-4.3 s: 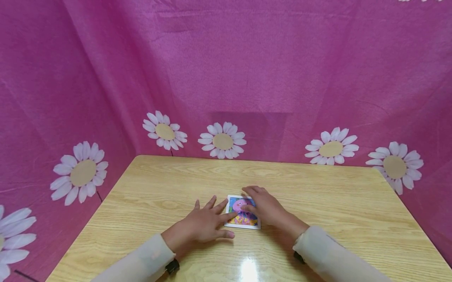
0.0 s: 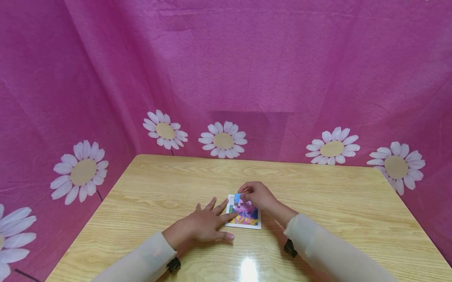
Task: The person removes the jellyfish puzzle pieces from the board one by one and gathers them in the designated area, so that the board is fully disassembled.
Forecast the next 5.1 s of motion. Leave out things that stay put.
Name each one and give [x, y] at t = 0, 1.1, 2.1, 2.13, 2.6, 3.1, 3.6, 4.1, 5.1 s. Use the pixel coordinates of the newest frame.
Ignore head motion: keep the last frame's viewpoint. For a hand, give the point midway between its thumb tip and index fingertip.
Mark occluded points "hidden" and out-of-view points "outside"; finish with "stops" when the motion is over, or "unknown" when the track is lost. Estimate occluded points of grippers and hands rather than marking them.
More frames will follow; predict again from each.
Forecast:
blue and pink corner puzzle piece: [239, 198] [265, 200] [268, 202] stops
right hand: [243, 193] [267, 195] [270, 197] [270, 197] [271, 197] [270, 196] [260, 196] [249, 198] [248, 200]

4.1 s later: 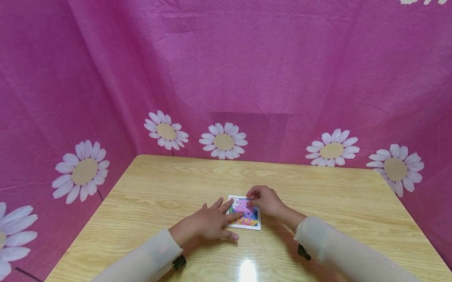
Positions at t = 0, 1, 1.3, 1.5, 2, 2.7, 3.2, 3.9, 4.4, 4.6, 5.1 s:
pink puzzle piece with jellyfish eyes: [244, 203] [244, 203] [244, 203] [244, 203] [244, 202] [245, 201] [244, 201] [244, 201] [252, 200] [257, 200] [270, 201]
right hand: [249, 199] [248, 201] [247, 202] [247, 201] [248, 201] [248, 200] [248, 198] [249, 196] [257, 195] [261, 195] [272, 197]

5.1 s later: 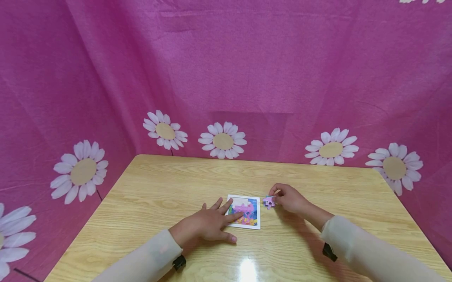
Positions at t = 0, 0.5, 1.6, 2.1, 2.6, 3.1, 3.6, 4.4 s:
pink puzzle piece with jellyfish eyes: [270, 201] [278, 201] [281, 203] stops
right hand: [272, 196] [280, 198] [283, 199] [283, 199] [283, 199] [282, 198] [276, 195] [253, 198]

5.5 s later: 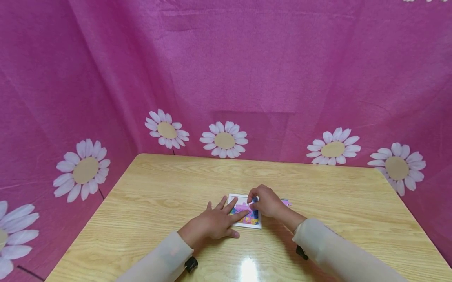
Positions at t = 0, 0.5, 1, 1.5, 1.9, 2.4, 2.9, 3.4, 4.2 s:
blue and pink corner puzzle piece: [253, 201] [253, 199] [253, 198] [264, 198] [277, 198] [291, 199] [297, 201] [297, 203] [298, 205]
right hand: [252, 203] [252, 198] [254, 195] [264, 195] [275, 195] [289, 196] [295, 198] stops

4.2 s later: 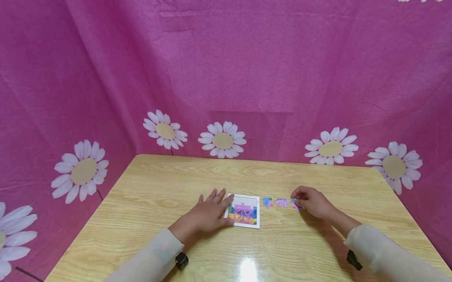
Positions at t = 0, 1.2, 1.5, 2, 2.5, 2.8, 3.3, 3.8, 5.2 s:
green and blue edge puzzle piece: [233, 210] [233, 210] [233, 210] [233, 210] [233, 210] [233, 209] [234, 208] [234, 207] [253, 208]
right hand: [293, 198] [255, 202] [246, 203] [237, 205] [237, 207] [237, 206] [237, 205] [237, 204] [256, 203]

